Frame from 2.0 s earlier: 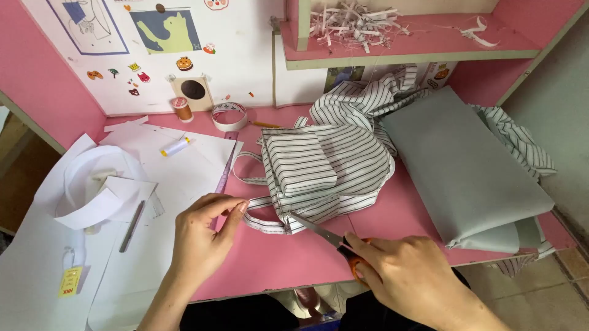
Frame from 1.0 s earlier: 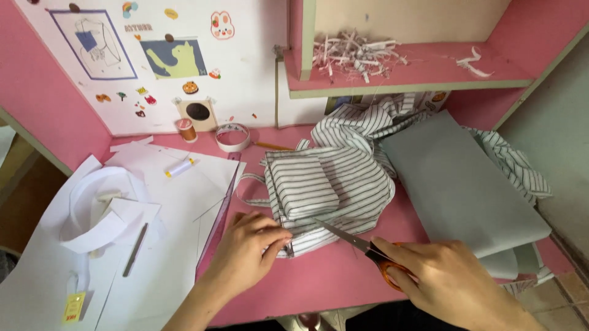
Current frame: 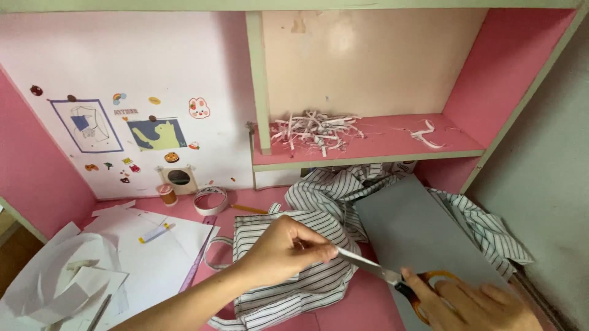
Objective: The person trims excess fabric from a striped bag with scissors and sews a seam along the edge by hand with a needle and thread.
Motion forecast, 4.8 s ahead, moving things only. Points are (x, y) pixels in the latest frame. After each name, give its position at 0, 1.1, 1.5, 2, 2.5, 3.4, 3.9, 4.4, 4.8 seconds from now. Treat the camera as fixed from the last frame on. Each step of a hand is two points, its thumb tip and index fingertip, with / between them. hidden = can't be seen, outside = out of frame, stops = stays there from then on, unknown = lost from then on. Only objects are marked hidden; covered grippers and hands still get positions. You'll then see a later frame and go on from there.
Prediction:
orange-handled scissors: (400, 283) (407, 315) (371, 302) (363, 313) stops
needle with white thread: (318, 321) (318, 321) (318, 321) outside outside outside outside outside (269, 329)
trimmed fabric strip: (348, 253) (332, 138) hidden hidden hidden hidden hidden hidden hidden
left hand: (336, 253)/(338, 256) (315, 136)/(333, 135) (275, 185)/(250, 203) (210, 277)/(215, 285) (224, 316)/(228, 325) (231, 313)/outside (235, 330)/outside outside outside
right hand: (422, 295)/(406, 266) outside/(403, 318) (376, 314)/(379, 310) outside outside outside outside outside outside

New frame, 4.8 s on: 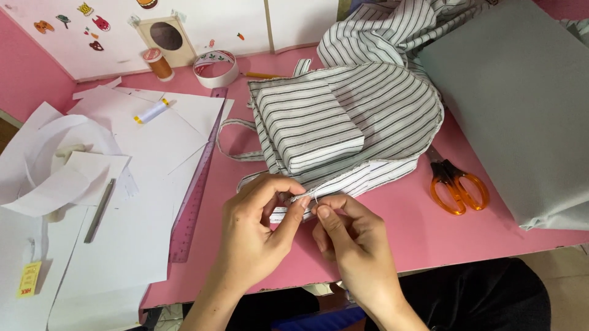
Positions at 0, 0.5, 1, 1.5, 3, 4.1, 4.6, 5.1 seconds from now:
striped fabric bag: (341, 129) (342, 130) (357, 131) (376, 130) (375, 128) (371, 128) (371, 120) (369, 120)
needle with white thread: (316, 200) (315, 200) (324, 222) (329, 245) (328, 240) hidden hidden hidden
left hand: (303, 199)/(303, 197) (301, 200)/(303, 197) (318, 222)/(318, 221) (333, 251)/(330, 250) (322, 236)/(329, 235) (317, 235)/(328, 236) (313, 232)/(330, 235) (322, 234)/(332, 233)
right hand: (319, 207)/(313, 222) (320, 206)/(314, 219) (329, 231)/(322, 226) (342, 253)/(336, 248) (340, 245)/(330, 243) (342, 240)/(334, 236) (354, 237)/(362, 227) (338, 243)/(342, 226)

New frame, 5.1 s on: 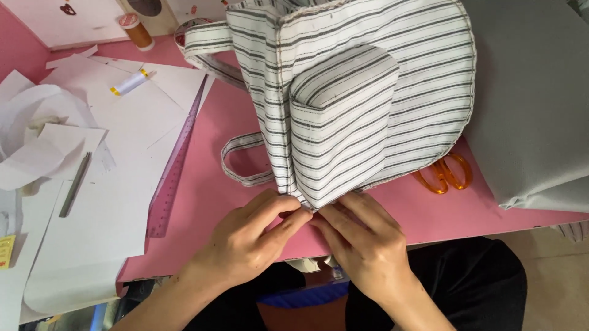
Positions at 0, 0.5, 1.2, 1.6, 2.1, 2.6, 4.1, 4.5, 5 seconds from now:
striped fabric bag: (354, 97) (348, 95) (355, 96) (344, 101) (313, 91) (311, 88) (294, 110) stops
needle with white thread: hidden hidden hidden hidden hidden (315, 172) (289, 252) (355, 209) (284, 206)
left hand: (296, 210)/(306, 209) (290, 207)/(304, 206) (278, 211)/(304, 209) (276, 218)/(302, 209) (282, 218)/(293, 212) (267, 199)/(285, 198) (257, 178)/(257, 169) (260, 184)/(240, 158) (256, 186)/(250, 171)
right hand: (314, 220)/(318, 203) (316, 212)/(317, 199) (310, 213)/(306, 200) (315, 222)/(307, 208) (304, 205)/(309, 214) (332, 170)/(328, 166) (305, 266)/(290, 259) (381, 211)/(370, 208) (310, 205)/(296, 191)

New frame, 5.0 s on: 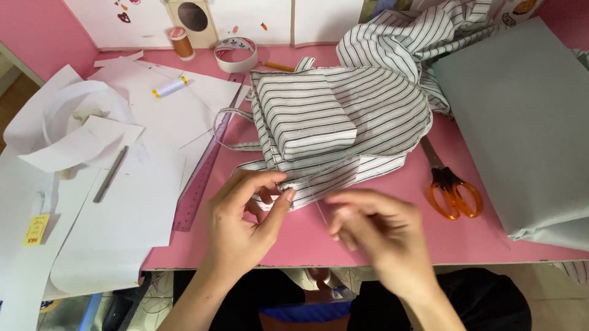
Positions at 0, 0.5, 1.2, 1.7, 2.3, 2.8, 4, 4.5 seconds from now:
striped fabric bag: (336, 129) (331, 130) (348, 130) (346, 126) (364, 122) (368, 131) (351, 113) (327, 92)
needle with white thread: (323, 213) (334, 192) (292, 208) stops
left hand: (289, 194)/(286, 180) (288, 197)/(296, 177) (282, 196)/(282, 154) (281, 191)/(279, 162) (287, 204)/(288, 148) (275, 188)/(269, 143) (279, 185)/(277, 153) (330, 181)/(308, 144)
right hand: (340, 217)/(329, 202) (337, 192)/(333, 192) (396, 232)/(381, 232) (325, 203)/(316, 196) (330, 179)/(325, 173) (387, 173)/(403, 109) (310, 165)/(305, 158) (366, 136)/(368, 113)

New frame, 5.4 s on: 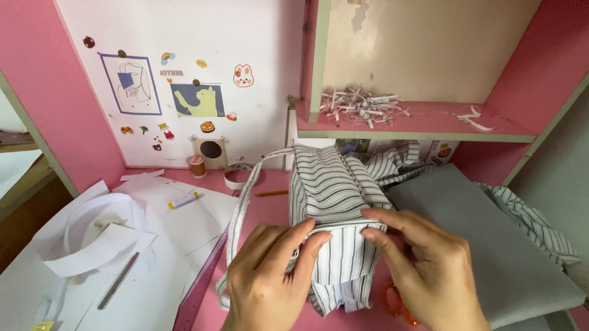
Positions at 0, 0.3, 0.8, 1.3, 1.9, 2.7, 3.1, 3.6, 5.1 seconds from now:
striped fabric bag: (339, 216) (343, 216) (340, 221) (345, 225) (295, 215) (295, 238) (296, 239) (298, 239) (306, 238)
left hand: (326, 235)/(311, 221) (337, 249)/(336, 225) (336, 256)/(344, 238) (339, 261)/(342, 251) (254, 229)/(256, 219) (242, 284)/(238, 272) (245, 274)/(239, 258) (259, 284)/(259, 275) (294, 292)/(292, 288)
right hand: (370, 235)/(366, 213) (380, 240)/(371, 226) (383, 251)/(368, 236) (391, 254)/(366, 254) (380, 263)/(370, 231) (311, 295)/(311, 292) (310, 291)/(313, 282) (342, 298)/(334, 298) (312, 308)/(299, 317)

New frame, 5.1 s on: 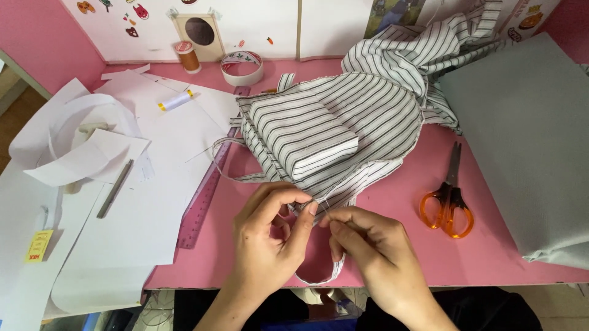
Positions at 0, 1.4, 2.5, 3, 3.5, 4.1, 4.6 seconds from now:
striped fabric bag: (327, 140) (328, 143) (326, 86) (327, 126) (335, 123) stops
needle with white thread: (327, 208) (323, 214) (320, 192) (333, 233) (328, 231) (332, 227) hidden
left hand: (311, 206)/(309, 201) (306, 214)/(316, 211) (307, 201)/(311, 193) (318, 236)/(328, 230) (317, 231)/(324, 227) (317, 235)/(324, 229) (316, 236)/(327, 233)
right hand: (334, 223)/(318, 231) (325, 219)/(309, 212) (320, 191)/(312, 178) (346, 235)/(326, 228) (349, 237)/(326, 226) (340, 230)/(341, 224) (331, 234)/(331, 231)

